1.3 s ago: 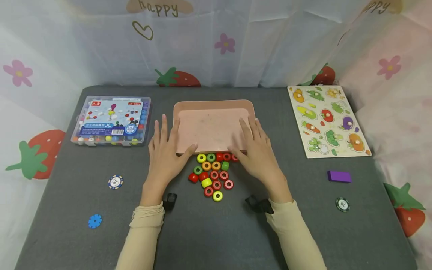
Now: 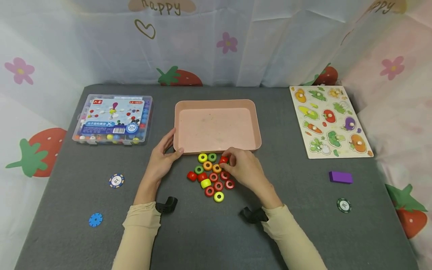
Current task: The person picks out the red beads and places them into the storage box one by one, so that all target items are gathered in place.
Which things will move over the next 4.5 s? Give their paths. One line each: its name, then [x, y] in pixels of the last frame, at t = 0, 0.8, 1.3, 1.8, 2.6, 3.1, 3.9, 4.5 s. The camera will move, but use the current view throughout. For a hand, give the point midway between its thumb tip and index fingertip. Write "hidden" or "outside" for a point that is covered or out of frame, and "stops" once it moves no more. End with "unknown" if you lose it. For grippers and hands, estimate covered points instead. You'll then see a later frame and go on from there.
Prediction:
red bead: [223, 160] [210, 138] [205, 136] stops
red bead: [213, 177] [213, 177] [213, 177] [213, 177] [213, 176] [210, 162] [215, 140] [210, 140]
right hand: [219, 160] [207, 138] [208, 137] [204, 147] [210, 174] [208, 162] [214, 140] [215, 152]

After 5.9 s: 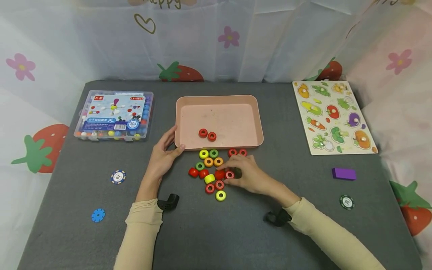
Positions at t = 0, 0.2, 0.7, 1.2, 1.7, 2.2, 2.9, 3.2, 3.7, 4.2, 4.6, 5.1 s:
red bead: [229, 175] [228, 166] [227, 135] [221, 133] stops
red bead: [243, 153] [243, 153] [243, 153] [243, 153] [243, 153] [245, 156] [247, 160] [249, 164] [241, 145] [234, 136] [224, 128] [224, 128]
right hand: [218, 174] [218, 166] [220, 137] [217, 134] [219, 134] [231, 148] [240, 160] [241, 165] [235, 148] [227, 136] [229, 133] [234, 155]

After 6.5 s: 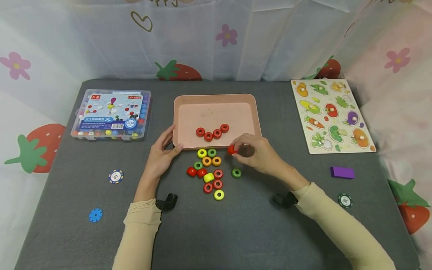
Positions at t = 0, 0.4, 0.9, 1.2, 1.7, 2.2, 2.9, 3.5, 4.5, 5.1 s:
red bead: [232, 149] [237, 129] [227, 130] [225, 129] [225, 123] stops
red bead: [218, 174] [218, 174] [218, 174] [218, 174] [218, 174] [218, 174] [229, 135] [222, 128] stops
right hand: [231, 153] [232, 129] [227, 130] [225, 131] [213, 156] [215, 172] [225, 137] [225, 133] [190, 173] [190, 168]

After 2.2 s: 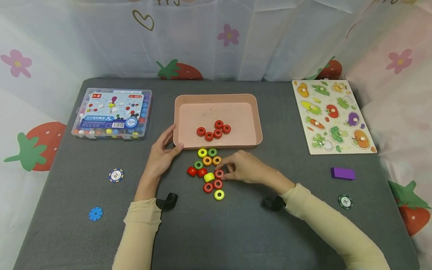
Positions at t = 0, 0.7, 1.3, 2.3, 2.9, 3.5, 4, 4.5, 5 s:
red bead: [219, 174] [230, 135] [223, 127] stops
red bead: [192, 171] [192, 171] [192, 171] [192, 171] [194, 167] [223, 132] [219, 137] stops
right hand: [215, 172] [225, 137] [225, 133] [190, 173] [191, 167] [217, 134] [222, 134] [211, 149] [197, 171]

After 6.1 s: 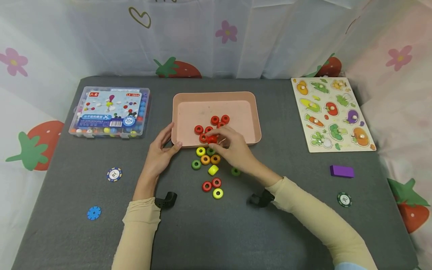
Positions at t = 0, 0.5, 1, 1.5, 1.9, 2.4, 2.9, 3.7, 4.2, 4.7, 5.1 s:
red bead: [212, 140] [229, 127] [229, 131] [218, 127] stops
red bead: [216, 182] [216, 182] [216, 182] [216, 182] [216, 182] [216, 182] [217, 184] [219, 136] [229, 131] [227, 128] [223, 128]
right hand: [206, 141] [222, 128] [223, 132] [221, 132] [208, 160] [211, 179] [215, 181] [217, 141] [226, 132] [227, 127] [225, 127]

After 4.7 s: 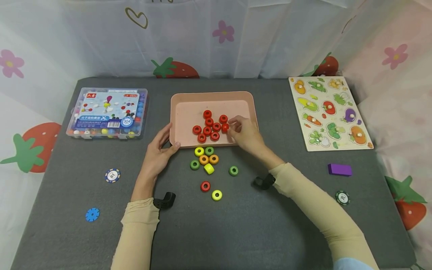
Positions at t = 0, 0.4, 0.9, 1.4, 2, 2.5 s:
red bead: [205, 186] [205, 186] [205, 186] [205, 186] [220, 135] [229, 127]
right hand: [226, 127] [223, 127] [213, 145] [203, 184] [216, 139] [226, 129]

